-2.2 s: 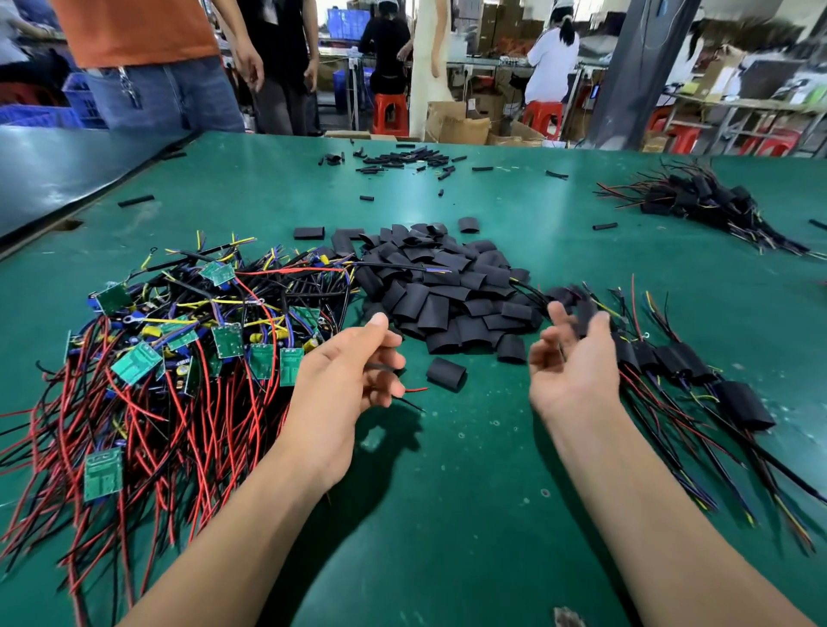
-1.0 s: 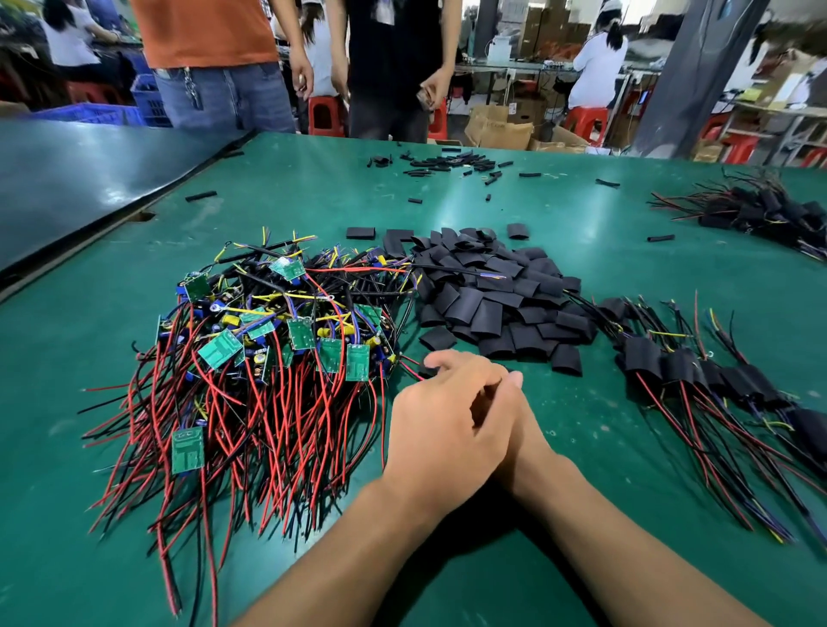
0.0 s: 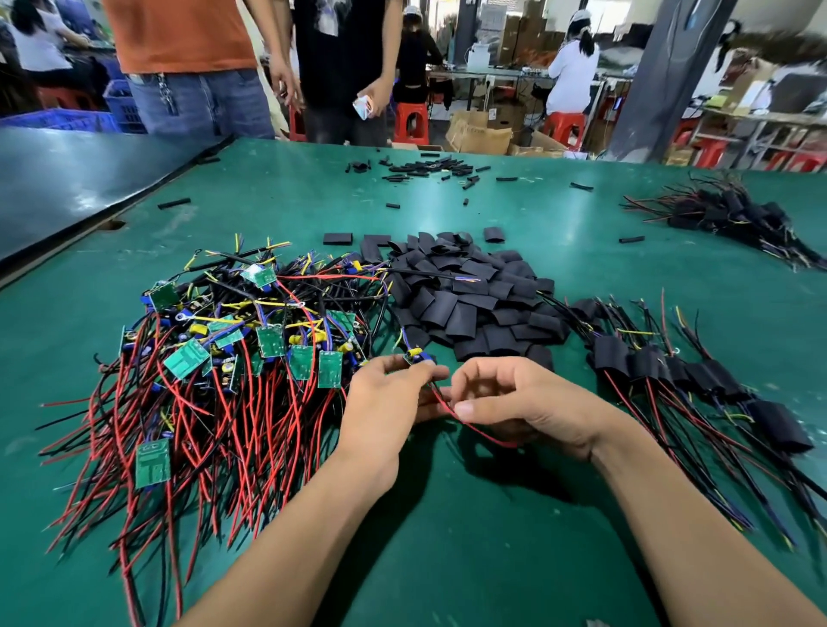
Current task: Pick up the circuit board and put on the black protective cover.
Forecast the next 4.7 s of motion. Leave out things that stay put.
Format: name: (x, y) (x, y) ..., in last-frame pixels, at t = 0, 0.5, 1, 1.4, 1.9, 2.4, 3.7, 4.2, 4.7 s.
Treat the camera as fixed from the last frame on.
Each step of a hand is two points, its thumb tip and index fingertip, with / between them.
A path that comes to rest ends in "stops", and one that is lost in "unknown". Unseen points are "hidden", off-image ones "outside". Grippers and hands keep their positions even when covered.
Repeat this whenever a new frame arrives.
small circuit board with wires: (416, 354) (481, 369) (426, 355) (444, 371) (462, 412) hidden hidden hidden (408, 432)
black heat-shrink sleeve: (476, 370) (481, 357) (487, 344) (522, 309) (507, 316) (512, 317) (500, 307) (477, 319) (449, 349)
left hand: (430, 364)/(423, 360) (497, 391)/(496, 377) (442, 362)/(414, 354) (459, 397)/(469, 353) (455, 383)/(466, 386) (447, 369)/(456, 379) (433, 359)/(445, 370) (426, 351)/(440, 364) (425, 355)/(427, 358)
right hand: (451, 405)/(457, 395) (476, 383)/(474, 363) (490, 326)/(464, 345) (535, 295)/(502, 312) (512, 304)/(477, 316) (514, 309)/(491, 318) (507, 311)/(481, 309) (487, 319)/(476, 304) (452, 352)/(445, 338)

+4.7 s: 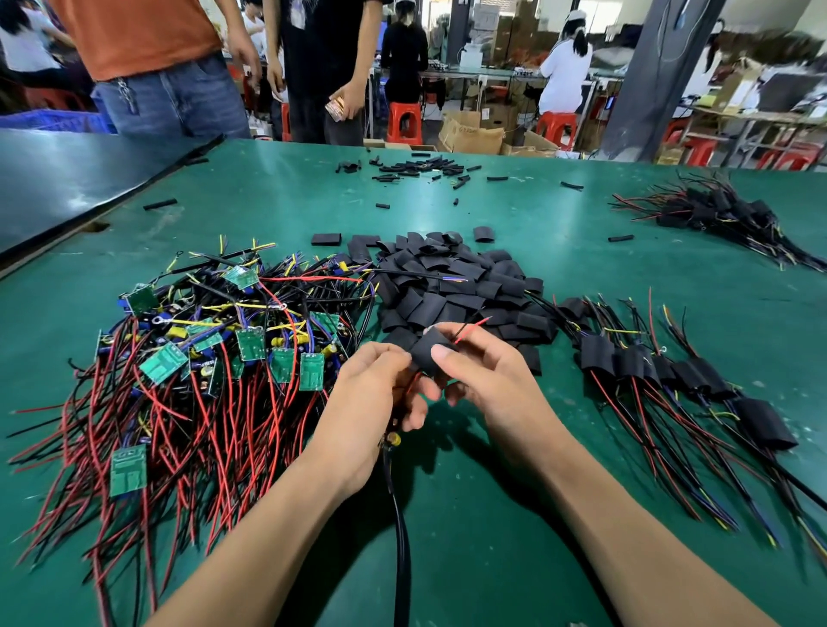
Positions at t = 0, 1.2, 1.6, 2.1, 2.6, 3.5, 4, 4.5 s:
small circuit board with wires: (392, 436) (439, 355) (443, 351) (458, 355) (449, 364) (439, 353) (430, 358) (424, 350)
black heat-shrink sleeve: (432, 350) (455, 336) (460, 325) (478, 317) (467, 335) (469, 322) (468, 324) (453, 333)
left hand: (408, 357)/(410, 360) (432, 362)/(444, 361) (436, 355)/(442, 354) (452, 354)/(463, 357) (441, 362)/(454, 350) (431, 349)/(439, 360) (421, 351)/(428, 370) (415, 344)/(421, 359)
right hand: (435, 354)/(428, 339) (450, 337)/(443, 321) (477, 308)/(446, 319) (485, 313)/(456, 309) (457, 337)/(438, 322) (484, 301)/(458, 335) (479, 307)/(464, 332) (466, 317)/(447, 326)

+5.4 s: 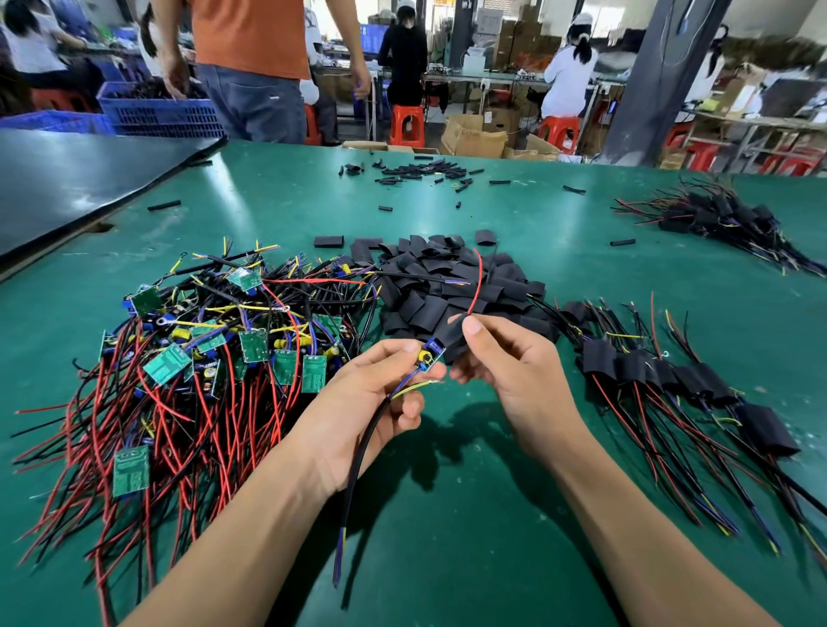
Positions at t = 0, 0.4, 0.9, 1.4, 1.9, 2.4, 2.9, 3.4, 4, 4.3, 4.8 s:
left hand: (422, 350)/(423, 355) (419, 344)/(420, 351) (422, 348)/(431, 343) (416, 346)/(428, 337) (414, 351)/(427, 346) (423, 354)/(420, 366) (426, 351)/(418, 363) (441, 368)/(444, 373) (438, 368)/(440, 370) (435, 370)/(435, 370) (428, 366)/(424, 361)
right hand: (463, 322)/(446, 330) (460, 325)/(435, 340) (455, 329)/(435, 323) (454, 334)/(462, 331) (461, 343)/(456, 349) (453, 342)/(456, 349) (457, 336)/(460, 339) (462, 330)/(455, 323) (456, 321)/(450, 331) (462, 324)/(450, 329) (455, 336)/(432, 328)

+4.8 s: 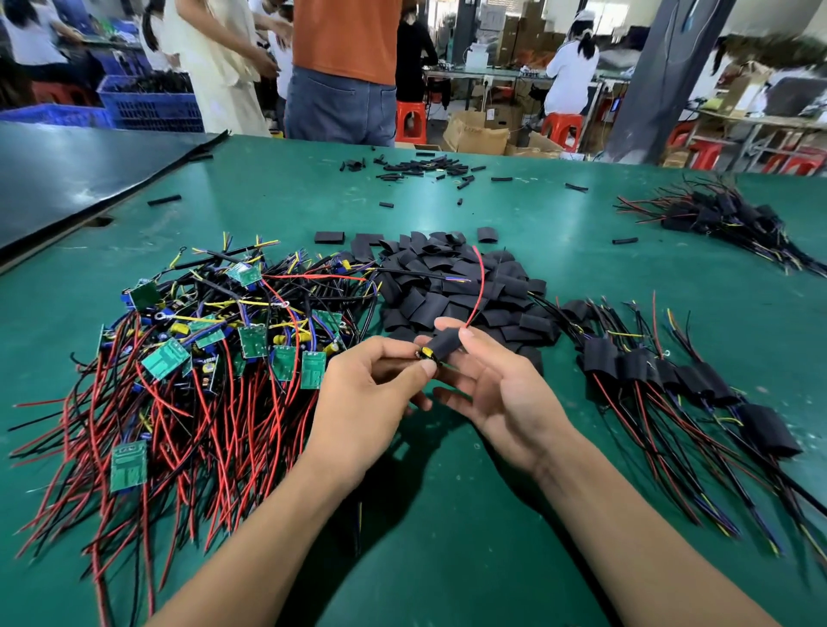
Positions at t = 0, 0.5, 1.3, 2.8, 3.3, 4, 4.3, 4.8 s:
small circuit board with wires: (435, 349) (437, 351) (440, 348) (440, 354) (439, 353) (441, 353) (443, 350) (525, 310)
black heat-shrink sleeve: (443, 344) (442, 345) (444, 342) (444, 350) (441, 349) (443, 351) (444, 347) (525, 310)
left hand: (429, 364)/(425, 359) (432, 365)/(419, 355) (426, 361)/(421, 351) (427, 366)/(434, 358) (434, 363)/(430, 366) (427, 363)/(433, 340) (427, 363)/(425, 344) (381, 312)/(424, 325)
right hand: (457, 333)/(433, 325) (458, 332)/(428, 321) (459, 330)/(430, 316) (453, 330)/(450, 335) (433, 349)/(434, 333) (432, 347)/(435, 335) (433, 343)/(434, 334) (526, 300)/(521, 305)

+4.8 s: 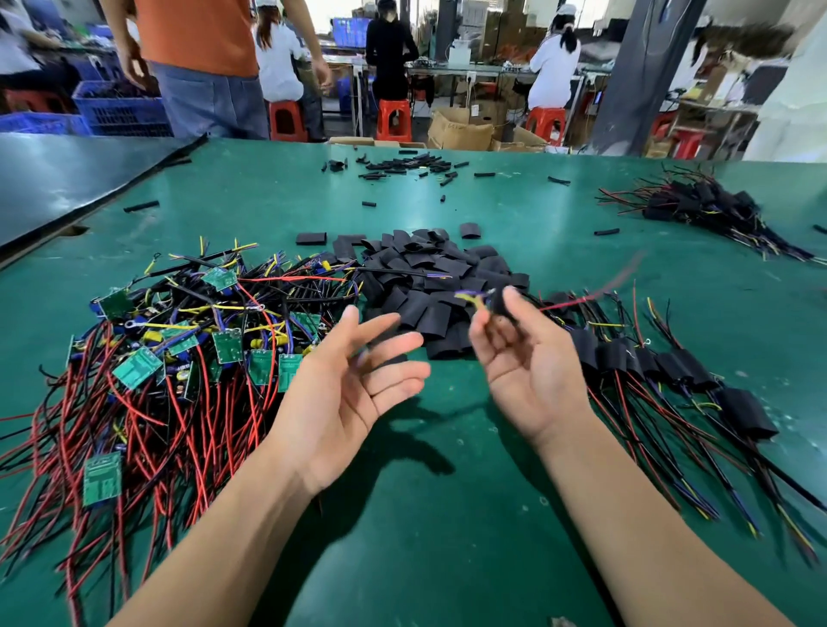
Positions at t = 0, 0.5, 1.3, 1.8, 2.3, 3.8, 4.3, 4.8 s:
small circuit board with wires: (501, 303) (559, 305) stops
black heat-shrink sleeve: (501, 303) (559, 305) stops
small circuit board with wires: (309, 350) (309, 350) (309, 350) (330, 337) (407, 273) (429, 378) (394, 366) (398, 428)
left hand: (358, 310)/(403, 322) (354, 319)/(402, 340) (407, 376)/(388, 413) (394, 347)/(363, 402) (350, 329)/(364, 332) (404, 331)/(433, 375) (403, 365)/(399, 367) (435, 383)/(425, 390)
right hand: (503, 293)/(498, 298) (610, 309)/(567, 308) (371, 367)/(360, 354) (336, 330)/(344, 344) (419, 258)/(417, 284) (438, 366)/(423, 374) (477, 331)/(451, 350) (460, 331)/(443, 339)

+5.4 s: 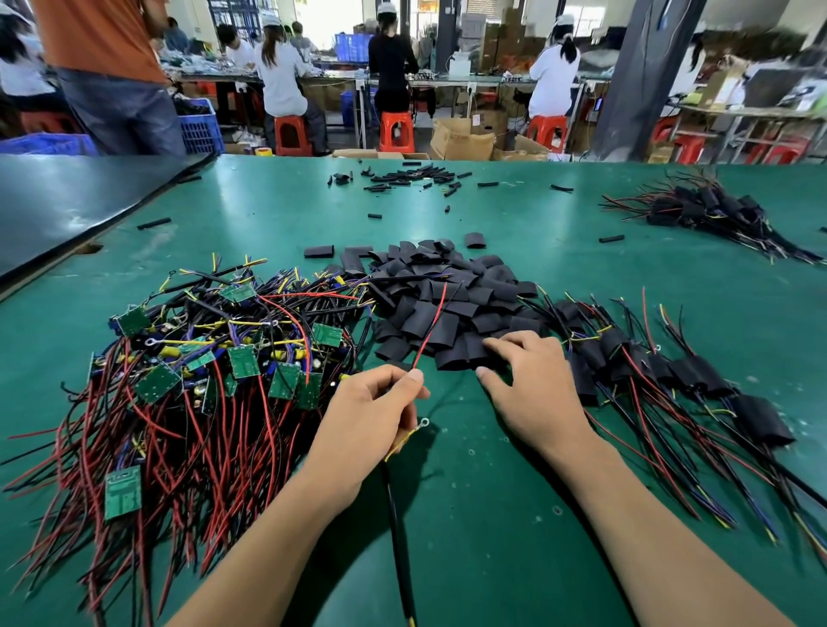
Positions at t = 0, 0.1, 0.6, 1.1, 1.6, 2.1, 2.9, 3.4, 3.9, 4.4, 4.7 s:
small circuit board with wires: hidden hidden hidden (396, 417) hidden hidden hidden hidden hidden (404, 419) (419, 416)
black heat-shrink sleeve: (477, 349) (477, 349) (460, 355) (431, 358) (437, 360) (493, 320) (501, 311) (518, 298) (492, 319) (440, 366) (450, 359)
left hand: (414, 369)/(426, 397) (409, 368)/(430, 386) (412, 378)/(436, 382) (424, 352)/(424, 391) (438, 377)/(444, 383) (419, 368)/(423, 403) (413, 369)/(430, 384) (418, 370)/(437, 386) (421, 372)/(436, 388) (423, 407)/(414, 379) (431, 393)/(424, 373)
right hand: (480, 366)/(486, 339) (477, 364)/(482, 344) (456, 380)/(471, 367) (421, 390)/(446, 356) (441, 360)/(434, 346) (501, 322)/(504, 305) (511, 316)/(528, 299) (531, 307)/(536, 293) (503, 322)/(505, 301) (450, 364)/(455, 344) (457, 356)/(468, 337)

